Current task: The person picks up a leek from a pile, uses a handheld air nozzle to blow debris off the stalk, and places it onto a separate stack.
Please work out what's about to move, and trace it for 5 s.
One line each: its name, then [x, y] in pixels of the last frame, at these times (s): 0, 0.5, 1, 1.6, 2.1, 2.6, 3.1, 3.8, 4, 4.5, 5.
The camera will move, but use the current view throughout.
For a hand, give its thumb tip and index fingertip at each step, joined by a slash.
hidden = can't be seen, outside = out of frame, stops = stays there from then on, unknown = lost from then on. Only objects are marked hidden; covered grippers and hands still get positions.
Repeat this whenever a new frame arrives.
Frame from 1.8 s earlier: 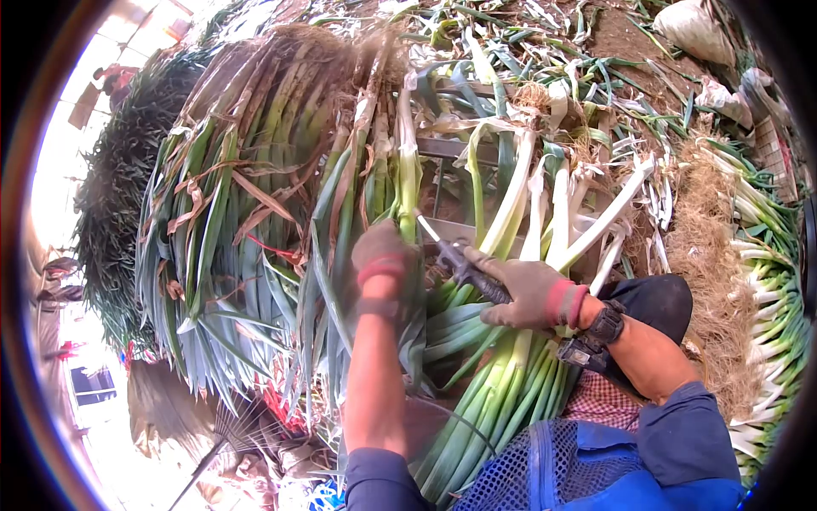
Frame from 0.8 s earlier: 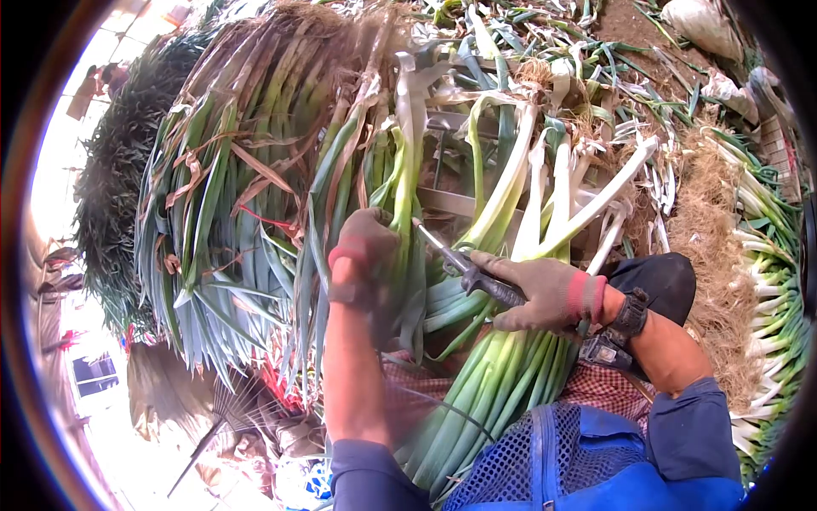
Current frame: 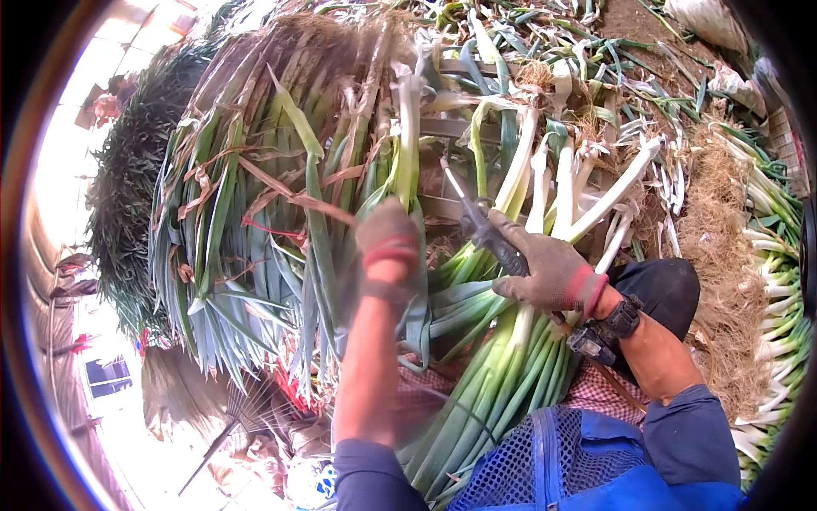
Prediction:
air nozzle gun: [485, 230] [472, 187] [444, 175] [446, 209] [559, 17] [469, 252] [460, 221] [465, 218] [473, 206] [464, 213] [462, 214]
leek with long white stalk: [403, 198] [417, 227] [427, 252] [378, 265] [404, 183] [436, 222] stops
left hand: [410, 208]/[386, 204] [433, 243]/[414, 229] [442, 271]/[423, 262] [392, 288]/[389, 270] [421, 200]/[415, 187] [396, 202]/[367, 174] [423, 210]/[419, 203] [416, 175]/[410, 179] [397, 140]/[378, 128] [420, 220]/[406, 225] [381, 173]/[363, 161]
right hand: [498, 288]/[494, 210] [485, 235]/[485, 165] [459, 209]/[448, 154] [467, 248]/[434, 180] [554, 50]/[539, 13] [493, 294]/[478, 222] [478, 256]/[465, 197] [483, 261]/[473, 194] [485, 254]/[479, 184] [475, 256]/[471, 189] [475, 253]/[473, 185]

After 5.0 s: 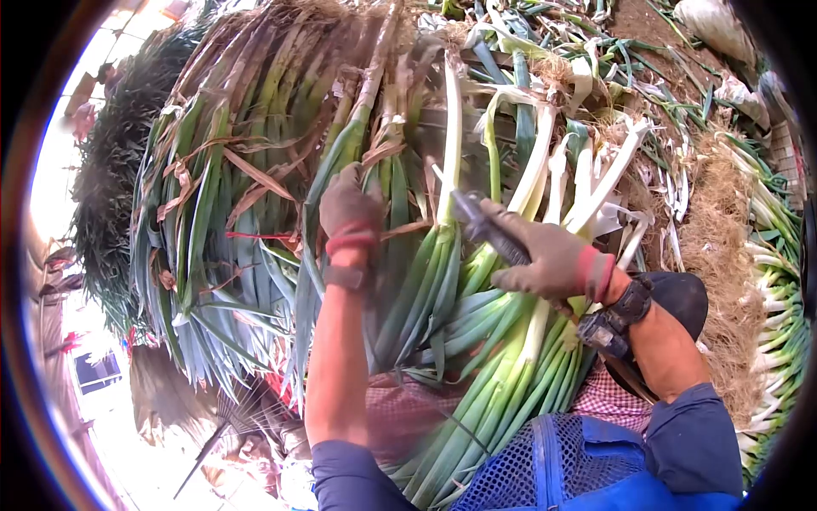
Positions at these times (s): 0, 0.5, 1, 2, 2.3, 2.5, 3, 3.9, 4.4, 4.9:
air nozzle gun: [483, 225] [466, 230] [443, 230] [460, 232] [482, 271] [481, 280] [489, 284] [458, 194] [463, 231] [575, 251]
leek with long green leaves: [397, 185] [399, 200] [398, 226] [402, 209] [407, 236] [408, 241] [410, 241] [395, 221] [356, 154] [441, 172]
left hand: [386, 171]/[365, 156] [403, 244]/[380, 229] [388, 249]/[374, 250] [404, 235]/[383, 220] [406, 255]/[386, 244] [404, 261]/[390, 252] [411, 251]/[390, 240] [396, 241]/[379, 231] [364, 168]/[363, 169] [458, 185]/[443, 188]
right hand: [497, 271]/[494, 192] [483, 289]/[475, 203] [458, 280]/[454, 205] [478, 278]/[467, 206] [498, 335]/[486, 250] [496, 338]/[487, 254] [505, 341]/[493, 258] [472, 242]/[478, 168] [489, 274]/[474, 195] [582, 324]/[586, 206]

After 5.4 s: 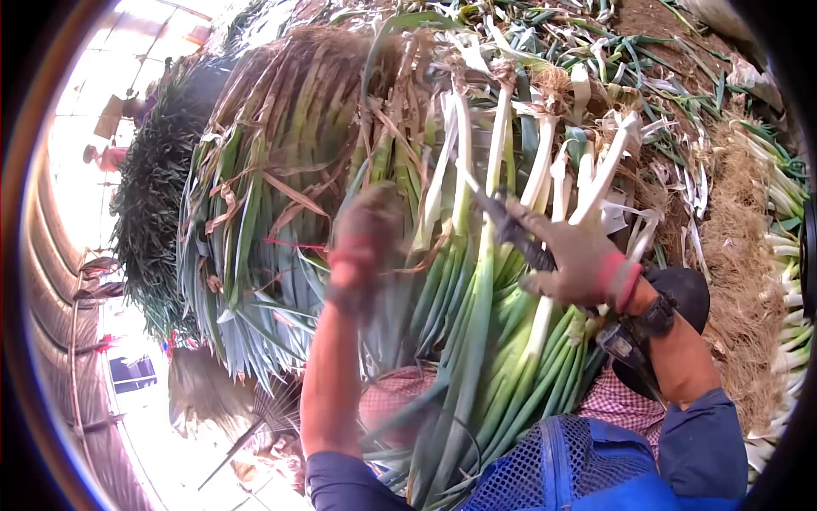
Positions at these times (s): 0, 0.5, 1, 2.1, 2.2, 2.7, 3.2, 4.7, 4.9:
air nozzle gun: [508, 226] [438, 241] [410, 178] [454, 228] [473, 236] [483, 230] [441, 210] [423, 167] [445, 230]
thick leek: [379, 166] [374, 217] [375, 209] [365, 206] [373, 220] [491, 285] [510, 279] stops
leek with pale stalk: hidden hidden hidden hidden hidden [400, 173] [400, 173] [408, 219] [387, 209]
left hand: [406, 206]/[392, 190] [379, 242]/[367, 227] [381, 225]/[362, 211] [381, 230]/[366, 203] [390, 249]/[374, 215] [504, 344]/[488, 300] [420, 264]/[410, 248] [418, 235]/[404, 232] [404, 223]/[392, 222]
right hand: [527, 285]/[517, 202] [456, 287]/[447, 218] [418, 214]/[418, 164] [472, 280]/[458, 199] [485, 281]/[481, 194] [505, 275]/[489, 196] [459, 246]/[444, 189] [435, 200]/[436, 161] [473, 263]/[448, 203]

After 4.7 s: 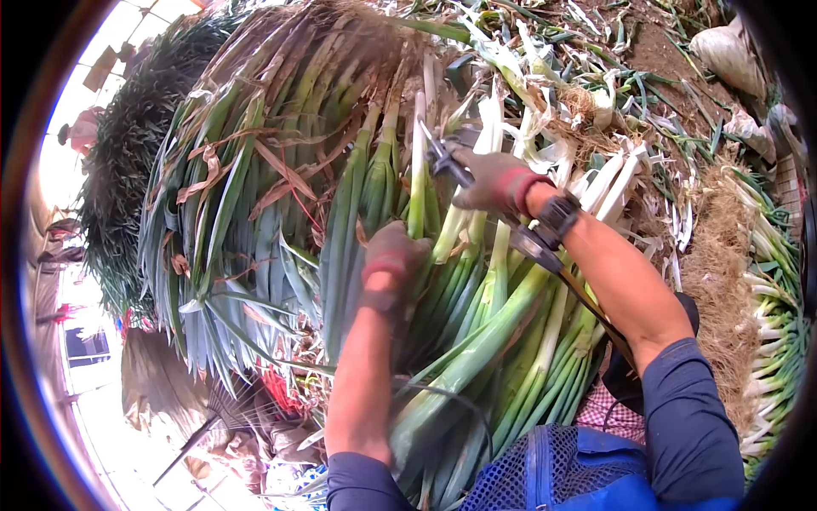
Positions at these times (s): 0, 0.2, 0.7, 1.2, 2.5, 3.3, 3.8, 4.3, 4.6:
air nozzle gun: [448, 164] [474, 236] [512, 225] [461, 204] [513, 234] [421, 211] [409, 117] [425, 101] [438, 146]
leek with pale stalk: [416, 217] [399, 204] [535, 219] [499, 191] stops
slender leek: hidden hidden [425, 174] [417, 183] [453, 227] [449, 222] stops
leek with white stalk: [383, 160] [383, 160] [383, 160] [383, 160] [383, 160] [383, 160] [381, 139] [394, 155] [398, 164]
left hand: [424, 236]/[406, 231] [416, 222]/[399, 218] [512, 252]/[495, 238] [426, 202]/[425, 196] [444, 249]/[435, 246] [404, 219]/[404, 215] [395, 160]/[373, 147] [400, 175]/[382, 167] [396, 184]/[384, 176]
right hand: [459, 201]/[460, 159] [503, 276]/[478, 207] [530, 275]/[511, 191] [478, 241]/[468, 187] [532, 272]/[510, 195] [435, 243]/[432, 177] [412, 146]/[418, 111] [429, 126]/[434, 103] [446, 180]/[447, 140]

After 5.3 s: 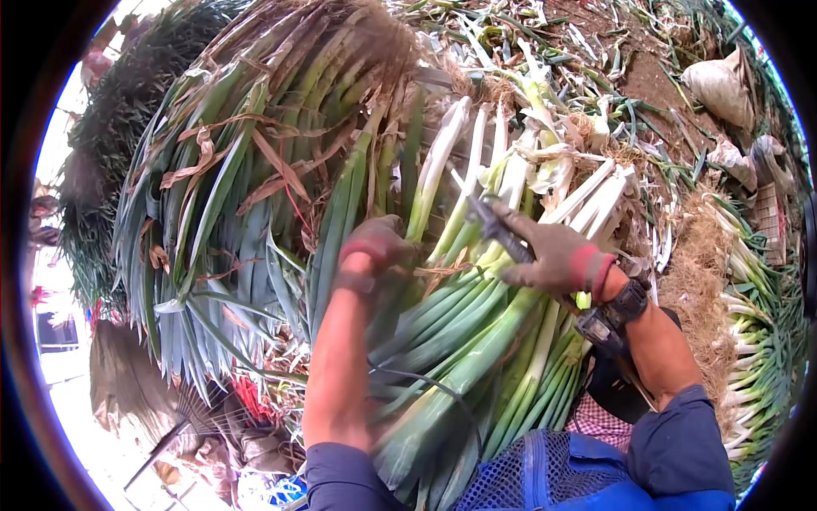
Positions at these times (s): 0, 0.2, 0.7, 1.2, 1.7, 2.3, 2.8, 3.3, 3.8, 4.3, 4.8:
air nozzle gun: [495, 229] [489, 262] [503, 246] [472, 240] [436, 215] [432, 238] [452, 125] [471, 232] [484, 218] [451, 223] [428, 210]
leek with white stalk: [416, 224] [411, 227] [397, 217] [404, 213] [408, 228] [408, 228] [408, 228] [408, 228] [408, 228] hidden hidden
thin leek: [360, 151] [360, 151] [360, 151] [360, 151] [360, 147] [382, 195] [385, 193] [399, 221] [417, 233] [408, 214] [408, 214]
left hand: [415, 246]/[399, 234] [409, 245]/[396, 233] [405, 98]/[408, 99] [412, 230]/[399, 218] [363, 154]/[349, 150] [382, 210]/[365, 189] [385, 216]/[367, 191] [399, 244]/[380, 220] [422, 274]/[409, 250] [370, 197]/[358, 182] [359, 180]/[349, 178]
right hand: [505, 268]/[504, 197] [507, 310]/[492, 234] [512, 293]/[505, 212] [485, 283]/[480, 205] [450, 257]/[444, 184] [446, 274]/[443, 208] [446, 158]/[456, 120] [481, 280]/[480, 211] [493, 264]/[491, 192] [459, 270]/[455, 200] [436, 253]/[436, 191]

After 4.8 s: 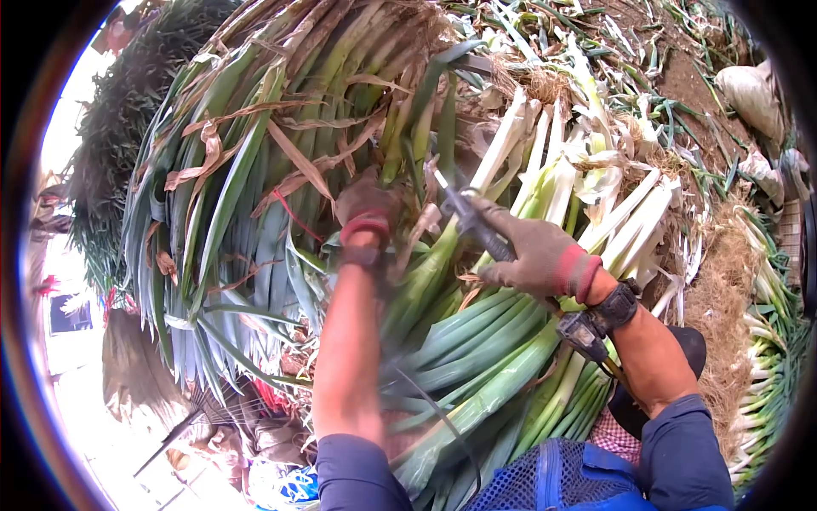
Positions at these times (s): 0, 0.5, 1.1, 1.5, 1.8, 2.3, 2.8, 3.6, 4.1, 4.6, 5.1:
air nozzle gun: [472, 222] [454, 125] [494, 220] [456, 222] [433, 226] [438, 112] [472, 234] [555, 278] [589, 261] [599, 261] [735, 307]
leek with yellow-green stalk: [415, 166] [414, 165] [433, 191] [466, 194] [457, 196] [457, 196] [457, 196] hidden hidden hidden hidden
pair of leeks: hidden [392, 166] [392, 166] [392, 166] [386, 181] [391, 169] [401, 192] [448, 198] [484, 173] [491, 166] [468, 167]
left hand: [390, 177]/[379, 174] [422, 191]/[408, 183] [436, 215]/[423, 196] [432, 238]/[434, 220] [381, 211]/[376, 201] [401, 189]/[377, 171] [409, 216]/[388, 197] [432, 220]/[416, 211] [504, 214]/[466, 167] [491, 202]/[463, 167] [459, 192]/[435, 171]
right hand: [481, 274]/[481, 200] [462, 160]/[465, 115] [511, 262]/[501, 194] [471, 265]/[465, 191] [452, 257]/[444, 192] [441, 139]/[444, 104] [483, 279]/[475, 207] [564, 333]/[561, 247] [593, 320]/[597, 233] [609, 312]/[611, 226] [733, 321]/[752, 281]

